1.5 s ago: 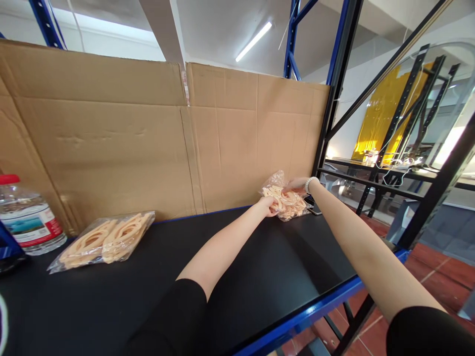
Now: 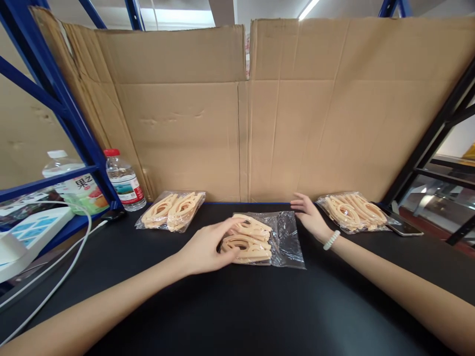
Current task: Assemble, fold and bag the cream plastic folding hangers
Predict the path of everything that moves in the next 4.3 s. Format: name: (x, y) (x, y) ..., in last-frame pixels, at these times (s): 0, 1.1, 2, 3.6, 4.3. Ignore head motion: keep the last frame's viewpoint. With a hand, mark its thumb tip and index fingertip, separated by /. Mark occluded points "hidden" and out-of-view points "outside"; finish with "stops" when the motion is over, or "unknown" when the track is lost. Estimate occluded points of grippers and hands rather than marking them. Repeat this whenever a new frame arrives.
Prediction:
clear plastic bag: (263, 238) (253, 243) (260, 248) (188, 202) (188, 202)
bunch of cream folding hangers: (247, 239) (247, 243) (249, 246) (267, 233) (242, 209)
left hand: (235, 248)/(244, 222) (229, 224)/(224, 231) (233, 236)/(238, 223) unknown
right hand: (295, 213)/(290, 195) (283, 243)/(267, 227) (257, 271)/(237, 239) (275, 253)/(261, 237) (246, 218)/(244, 208)

